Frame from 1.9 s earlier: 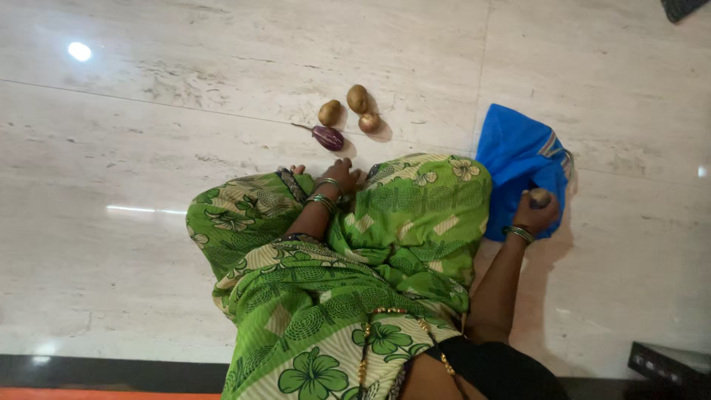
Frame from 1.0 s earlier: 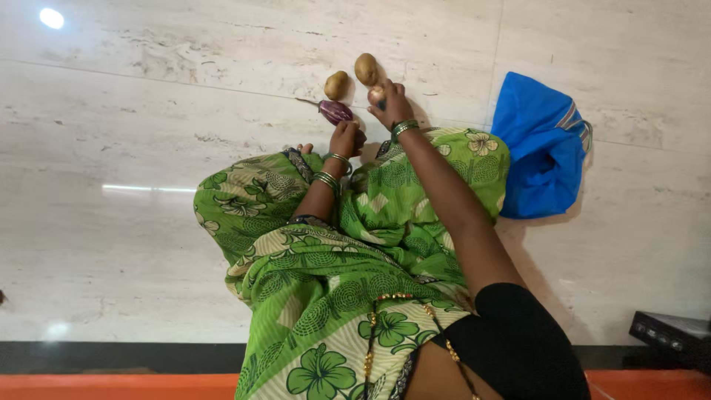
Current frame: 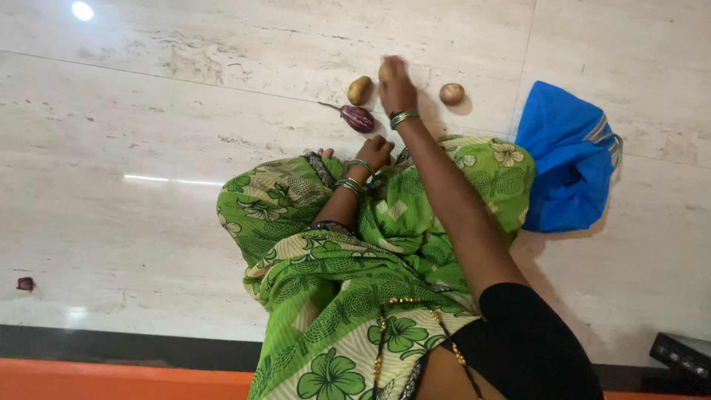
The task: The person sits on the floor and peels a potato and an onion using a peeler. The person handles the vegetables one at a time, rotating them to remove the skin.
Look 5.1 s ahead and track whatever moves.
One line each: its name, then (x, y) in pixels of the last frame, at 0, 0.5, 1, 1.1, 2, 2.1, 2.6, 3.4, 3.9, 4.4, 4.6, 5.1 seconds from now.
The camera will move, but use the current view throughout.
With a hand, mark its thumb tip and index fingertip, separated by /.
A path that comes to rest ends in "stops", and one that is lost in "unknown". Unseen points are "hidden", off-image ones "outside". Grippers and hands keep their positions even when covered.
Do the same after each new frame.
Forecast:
small blue peeler: (435, 94) (423, 102) (411, 109) (413, 117) (375, 122) (378, 122) (364, 131) (363, 128) (360, 126) (353, 138) (365, 128) (357, 131)
small dark brown vegetable: hidden hidden hidden hidden (351, 127) (355, 132) (350, 135) (356, 142) (352, 135) hidden hidden hidden
left hand: (393, 141)/(387, 146) (393, 144)/(386, 150) (388, 134)/(386, 139) (377, 128)/(380, 131) (340, 117)/(342, 116) (344, 117)/(348, 122) (331, 113)/(344, 123) (354, 119)/(354, 127) (334, 113)/(343, 123) (340, 116)/(341, 112) (350, 119)/(347, 118) (337, 112)/(340, 118)
right hand: (377, 87)/(382, 57) (362, 81)/(350, 72) (401, 101)/(406, 97) (408, 102)/(405, 105) (368, 124)/(373, 107) (371, 130)/(375, 113) (360, 135)/(359, 121) (360, 129)/(360, 116) (358, 128)/(360, 118) (350, 142)/(348, 131) (361, 129)/(365, 118) (354, 133)/(355, 124)

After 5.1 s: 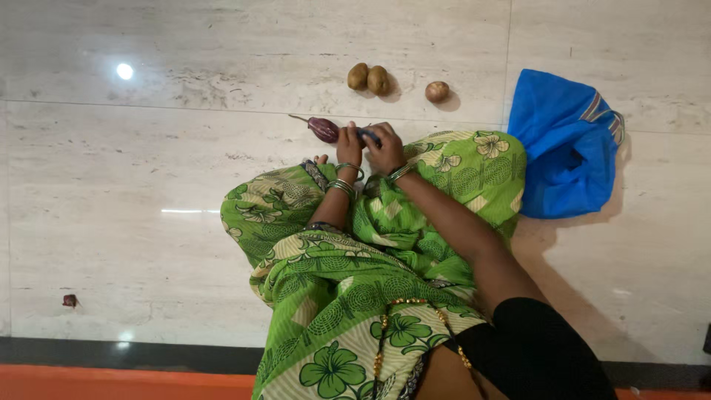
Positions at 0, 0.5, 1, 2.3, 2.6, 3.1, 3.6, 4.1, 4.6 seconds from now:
left hand: (350, 122)/(355, 128) (351, 122)/(354, 129) (353, 122)/(357, 128) (353, 121)/(357, 126) (361, 126)/(359, 134) (362, 129)/(358, 135) (357, 127)/(355, 134) (355, 127)/(355, 132) (363, 132)/(359, 137)
right hand: (365, 138)/(365, 129) (364, 139)/(366, 132) (364, 139)/(365, 131) (368, 143)/(362, 128) (371, 132)/(368, 119) (360, 160)/(365, 130) (360, 160)/(362, 128) (361, 157)/(360, 129) (363, 144)/(369, 121)

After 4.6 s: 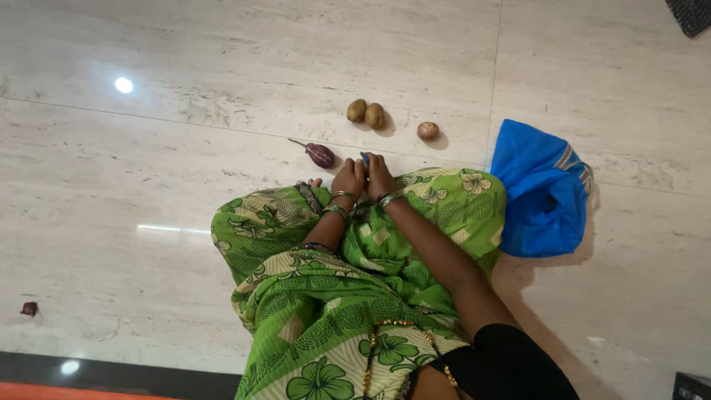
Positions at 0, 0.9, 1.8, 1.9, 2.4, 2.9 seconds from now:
left hand: (359, 160)/(355, 165) (357, 164)/(352, 168) (360, 170)/(356, 167) (362, 178)/(358, 166) (362, 172)/(359, 164) (365, 170)/(360, 167)
right hand: (358, 172)/(365, 151) (353, 187)/(360, 154) (355, 190)/(357, 162) (357, 195)/(361, 166) (355, 190)/(361, 162) (355, 188)/(358, 163)

